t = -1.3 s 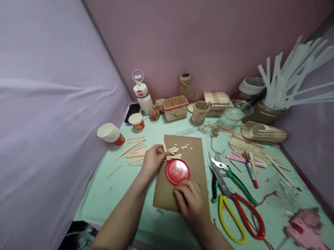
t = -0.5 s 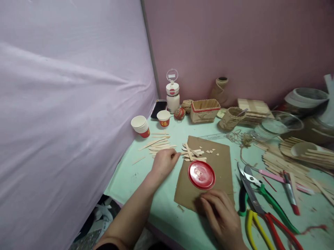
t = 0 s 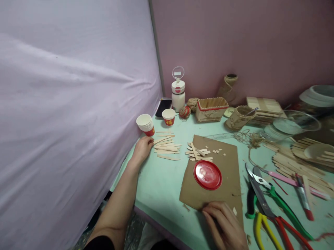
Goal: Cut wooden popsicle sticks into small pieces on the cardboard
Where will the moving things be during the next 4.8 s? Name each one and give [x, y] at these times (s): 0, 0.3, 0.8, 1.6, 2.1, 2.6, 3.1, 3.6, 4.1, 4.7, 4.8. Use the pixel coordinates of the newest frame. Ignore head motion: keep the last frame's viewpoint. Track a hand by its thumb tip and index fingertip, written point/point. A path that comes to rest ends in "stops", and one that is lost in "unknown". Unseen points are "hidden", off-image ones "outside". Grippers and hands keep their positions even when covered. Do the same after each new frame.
wooden popsicle stick: [195, 151] [195, 151] [195, 151] [195, 151] [195, 151] [196, 152] [199, 153] [207, 168] [210, 169] [210, 174] [210, 175]
wooden popsicle stick: hidden hidden [159, 141] [178, 168] [210, 203] [213, 194] [221, 170] [217, 169] [213, 171] [211, 175] [212, 177]
left hand: [153, 143]/[155, 141] [155, 142]/[157, 142] [157, 144]/[157, 141] [180, 167]/[182, 165] [199, 179]/[197, 178] [195, 146]/[193, 149] [200, 149]/[198, 153] [209, 164]/[208, 166] [209, 169]/[210, 167] [211, 175]/[213, 173] [213, 178]/[216, 178]
right hand: [207, 215]/[204, 213] [213, 219]/[210, 216] [214, 222]/[211, 219] [210, 212]/[205, 201] [223, 206]/[213, 199] [220, 203]/[215, 199] [222, 181]/[217, 174] [219, 177]/[216, 167] [217, 183]/[214, 170] [217, 188]/[214, 174] [219, 190]/[216, 176]

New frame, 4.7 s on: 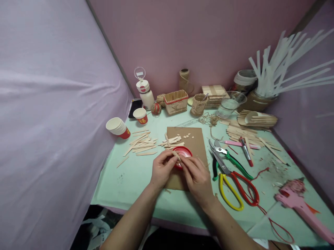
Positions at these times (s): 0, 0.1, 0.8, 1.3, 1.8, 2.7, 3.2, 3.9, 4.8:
wooden popsicle stick: [176, 156] [177, 157] [180, 168] [177, 164] [177, 166] [170, 143] [167, 139] [169, 140] [166, 136]
wooden popsicle stick: [177, 157] [178, 158] [181, 169] [179, 167] [178, 168] [160, 163] [155, 160] [155, 159] [151, 159]
left hand: [177, 156]/[179, 155] [178, 159]/[180, 158] [182, 170]/[185, 168] [169, 154]/[170, 155] [170, 157]/[172, 158] [159, 152]/[160, 155] [150, 151]/[155, 151] [150, 151]/[155, 151] [154, 159]/[156, 156]
right hand: [183, 165]/[178, 155] [185, 167]/[179, 156] [190, 176]/[181, 167] [184, 175]/[183, 166] [186, 176]/[182, 171] [173, 147]/[172, 145] [171, 140]/[171, 143] [178, 139]/[176, 141] [165, 137]/[169, 138]

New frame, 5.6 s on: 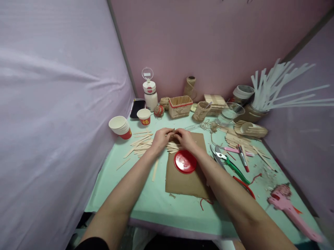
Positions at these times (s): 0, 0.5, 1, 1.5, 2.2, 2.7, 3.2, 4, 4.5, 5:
wooden popsicle stick: [174, 131] [175, 131] [171, 132] [171, 139] [168, 137] [173, 135] [171, 126] [175, 133] stops
wooden popsicle stick: [155, 170] [155, 170] [155, 170] [155, 170] [157, 151] [164, 131] [169, 129] [174, 133] stops
wooden popsicle stick: [172, 132] [174, 132] [156, 141] [136, 160] stops
left hand: [174, 133]/[177, 132] [174, 133]/[177, 134] [156, 133]/[156, 136] [135, 150]/[134, 147] [159, 154]/[159, 156] [166, 132]/[165, 133] [170, 130]/[170, 131] [173, 136]/[177, 134] stops

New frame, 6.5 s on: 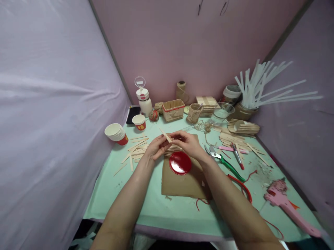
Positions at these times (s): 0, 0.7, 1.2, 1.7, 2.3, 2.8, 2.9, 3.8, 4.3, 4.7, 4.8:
wooden popsicle stick: [165, 135] [162, 148] [165, 168] hidden hidden hidden hidden hidden hidden hidden hidden
wooden popsicle stick: [166, 136] [163, 150] [165, 168] hidden hidden hidden hidden hidden hidden hidden hidden
wooden popsicle stick: [131, 162] [131, 162] [131, 162] [131, 162] [131, 162] [131, 162] [131, 162] [131, 162] [131, 161] [115, 158] [115, 156]
left hand: [167, 135]/[169, 136] [167, 153]/[167, 151] [168, 188]/[171, 178] [160, 163]/[162, 163] [168, 152]/[169, 152] [180, 150]/[181, 152] [182, 150]/[183, 152] [120, 162]/[122, 161] [132, 164]/[129, 163] [115, 162]/[117, 158] [117, 159]/[118, 156]
right hand: [172, 139]/[170, 136] [173, 161]/[166, 154] [164, 170]/[163, 176] [177, 140]/[177, 144] [185, 141]/[187, 145] [195, 145]/[196, 149] [194, 145]/[195, 149] [183, 148]/[185, 151] [180, 162]/[182, 166] [168, 184]/[171, 190] [168, 185]/[171, 191]

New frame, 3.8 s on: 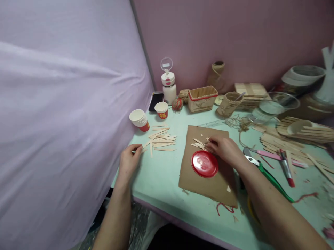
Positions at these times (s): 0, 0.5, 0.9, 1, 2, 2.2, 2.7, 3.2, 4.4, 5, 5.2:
wooden popsicle stick: [151, 149] [151, 147] [137, 141] stops
pair of wooden popsicle sticks: hidden hidden [190, 178] [189, 179] [185, 161] [192, 164] [196, 165] [196, 173] [199, 180] [204, 180] [205, 174]
left hand: [142, 146]/[143, 146] [152, 150]/[148, 149] [137, 145]/[138, 142] [139, 143]/[139, 140] [183, 165]/[183, 166] [189, 166]/[190, 166] [195, 168]/[197, 166] [197, 177]/[198, 176] [201, 179]/[203, 182] [200, 179]/[205, 177] [203, 178]/[207, 178]
right hand: [208, 143]/[210, 147] [205, 160]/[206, 164] [188, 179]/[190, 185] [188, 180]/[190, 186] [190, 156]/[185, 157] [196, 156]/[189, 153] [197, 157]/[192, 153] [195, 166]/[190, 163] [199, 183]/[200, 172] [206, 181]/[202, 175] [210, 175]/[209, 167]

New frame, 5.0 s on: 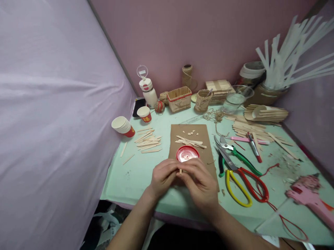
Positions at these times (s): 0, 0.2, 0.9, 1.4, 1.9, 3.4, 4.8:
red and yellow handled scissors: [234, 169] [234, 169] [234, 169] [234, 169] [234, 169] [236, 169] [226, 209]
pair of wooden popsicle sticks: [181, 171] [182, 166] [185, 158] [174, 153] [173, 157] [193, 177] [202, 182]
left hand: [179, 171]/[184, 168] [183, 170]/[186, 169] [188, 159]/[188, 159] [177, 156]/[177, 153] [178, 160]/[177, 157] [200, 172]/[200, 176] [205, 188]/[210, 197]
right hand: [181, 171]/[176, 166] [184, 165]/[182, 158] [189, 147]/[187, 142] [186, 161]/[183, 167] [182, 164]/[182, 168] [240, 181]/[244, 182] [226, 246]/[227, 208]

